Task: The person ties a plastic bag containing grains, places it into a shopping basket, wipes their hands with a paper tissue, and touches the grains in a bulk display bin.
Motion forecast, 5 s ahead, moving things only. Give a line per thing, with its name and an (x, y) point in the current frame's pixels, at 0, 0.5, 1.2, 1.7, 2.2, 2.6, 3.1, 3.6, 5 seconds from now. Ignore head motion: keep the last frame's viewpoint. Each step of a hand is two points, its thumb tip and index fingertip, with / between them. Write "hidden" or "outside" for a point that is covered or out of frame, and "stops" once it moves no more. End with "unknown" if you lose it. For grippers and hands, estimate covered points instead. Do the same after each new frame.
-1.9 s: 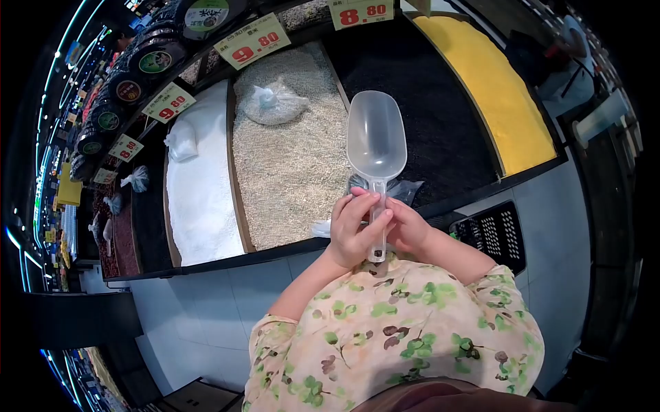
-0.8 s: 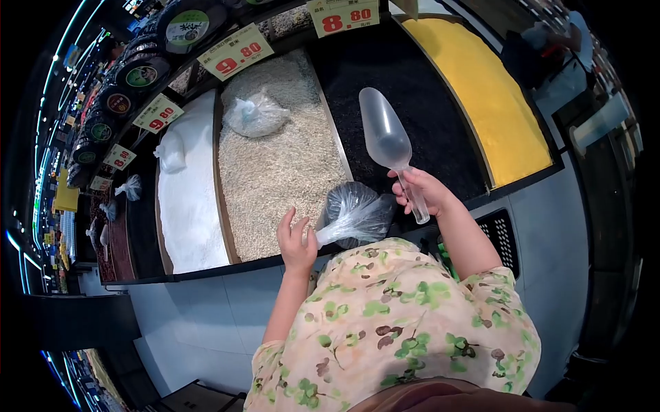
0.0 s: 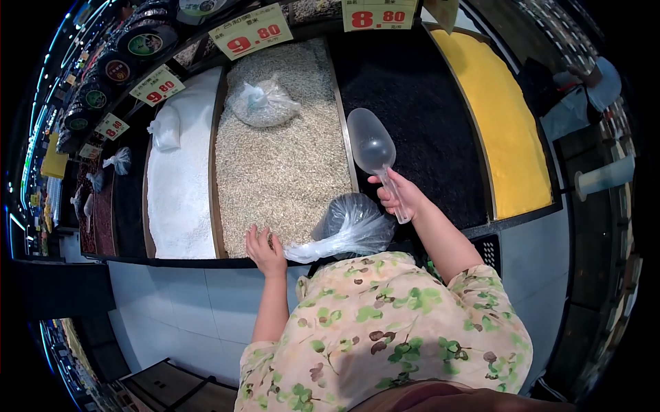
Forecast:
clear plastic scoop: (375, 154) (376, 143) (403, 122) (367, 116) (361, 104) (370, 93) (399, 90) (369, 83) (350, 67)
right hand: (389, 168)/(371, 181) (385, 154)/(379, 166) (418, 137)/(402, 149) (380, 128)/(369, 141) (372, 112)/(363, 125) (377, 102)/(372, 115) (411, 100)/(397, 110) (381, 94)/(371, 106) (355, 74)/(357, 85)

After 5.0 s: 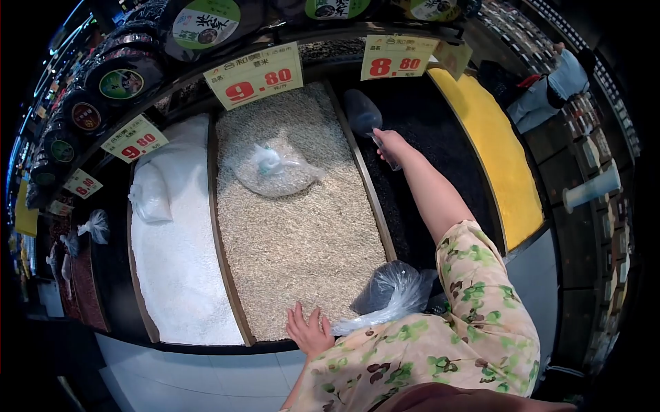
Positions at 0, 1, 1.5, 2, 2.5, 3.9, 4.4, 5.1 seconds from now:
clear plastic scoop: (367, 122) (373, 102) (384, 102) (400, 112) (424, 143) (418, 249) (416, 243) (460, 223)
right hand: (374, 130)/(374, 142) (378, 107)/(381, 121) (387, 108)/(387, 120) (407, 117)/(402, 131) (436, 153)/(425, 165) (431, 263)/(422, 272) (428, 259)/(424, 265) (468, 242)/(461, 248)

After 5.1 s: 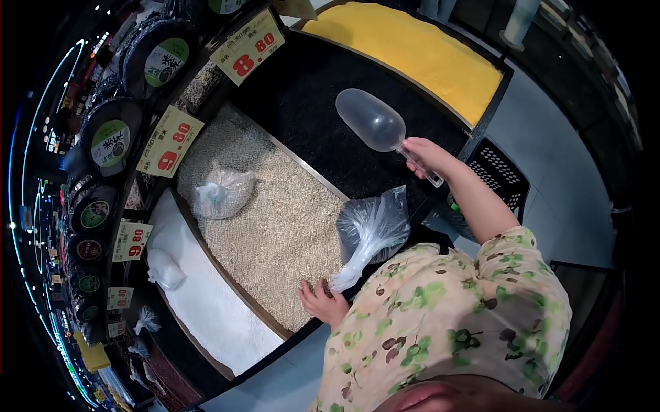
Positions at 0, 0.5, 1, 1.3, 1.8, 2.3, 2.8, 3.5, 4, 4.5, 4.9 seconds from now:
clear plastic scoop: (383, 131) (399, 116) (398, 82) (384, 77) (373, 88) (366, 75) (354, 62) (330, 69) (339, 54) (327, 61) (344, 74)
right hand: (403, 141)/(403, 152) (410, 136)/(405, 137) (406, 96)/(404, 103) (392, 89)/(390, 96) (382, 105)/(383, 110) (381, 93)/(384, 98) (361, 73)/(363, 80) (341, 83)/(346, 88) (344, 63)/(349, 71) (332, 70)/(337, 77) (360, 90)/(365, 95)

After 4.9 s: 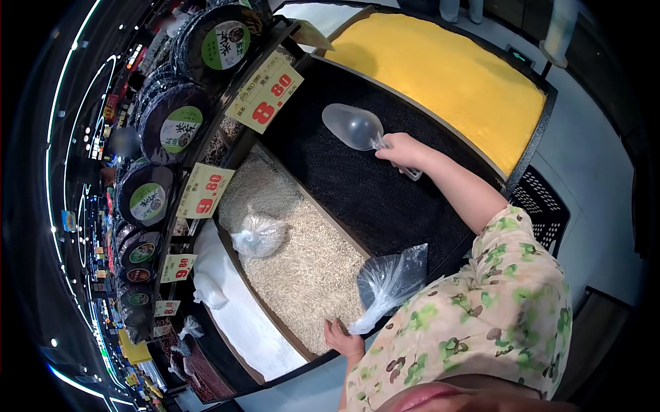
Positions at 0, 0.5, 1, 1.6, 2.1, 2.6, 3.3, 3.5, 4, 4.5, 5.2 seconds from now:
clear plastic scoop: (363, 134) (441, 148) (438, 165) (428, 202) (469, 177) (456, 193) (446, 171) (443, 152) (421, 166) (462, 168) (437, 199)
right hand: (379, 154)/(386, 155) (452, 169)/(456, 172) (445, 189)/(446, 189) (443, 230)/(447, 221) (476, 200)/(478, 203) (461, 220)/(462, 221) (451, 198)/(454, 197) (446, 171)/(448, 177) (427, 188)/(431, 190) (467, 190)/(469, 194) (450, 225)/(452, 223)

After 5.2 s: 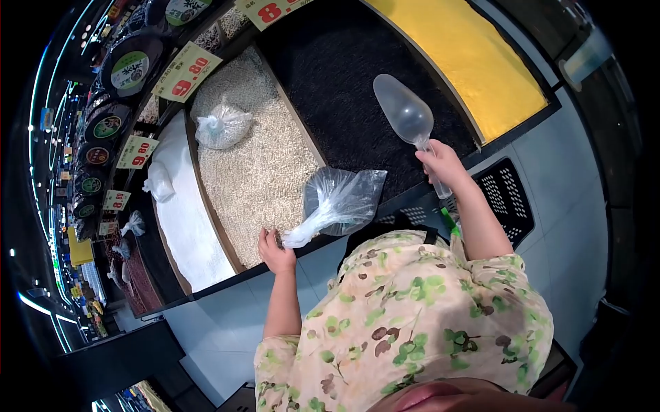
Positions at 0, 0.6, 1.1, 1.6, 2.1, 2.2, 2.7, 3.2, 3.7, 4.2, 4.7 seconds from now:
clear plastic scoop: (411, 124) (353, 160) (351, 152) (354, 126) (309, 105) (309, 103) (332, 99) (362, 93) (342, 137) (379, 134) (398, 147)
right hand: (418, 154)/(420, 155) (375, 189)/(382, 174) (374, 175)/(381, 164) (379, 152)/(383, 135) (325, 126)/(334, 117) (324, 125)/(333, 117) (350, 121)/(357, 113) (377, 120)/(384, 113) (359, 158)/(366, 148) (394, 160)/(399, 158) (418, 166)/(398, 173)

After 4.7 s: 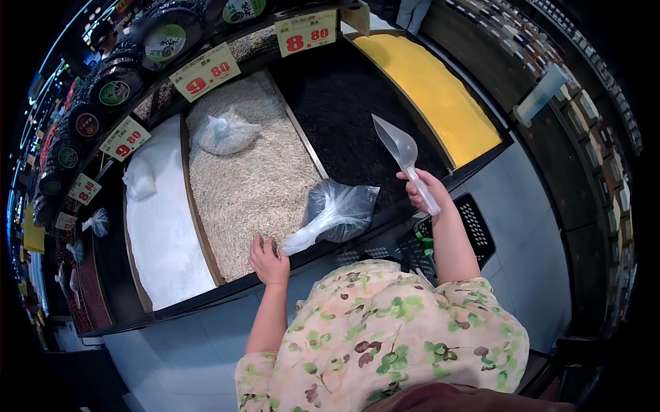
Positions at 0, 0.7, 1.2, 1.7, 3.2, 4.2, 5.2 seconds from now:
clear plastic scoop: (403, 154) (431, 145) (405, 124) (401, 127) (396, 130) stops
plastic bag of black grains: (337, 212) (337, 212) (337, 212) (337, 212) (354, 200) (351, 204) (350, 208)
right hand: (417, 169)/(401, 176) (439, 155)/(425, 160) (414, 132)/(408, 142) (411, 138)/(414, 137) (403, 162)/(401, 162) (386, 175)/(388, 175) (362, 216)/(356, 182)

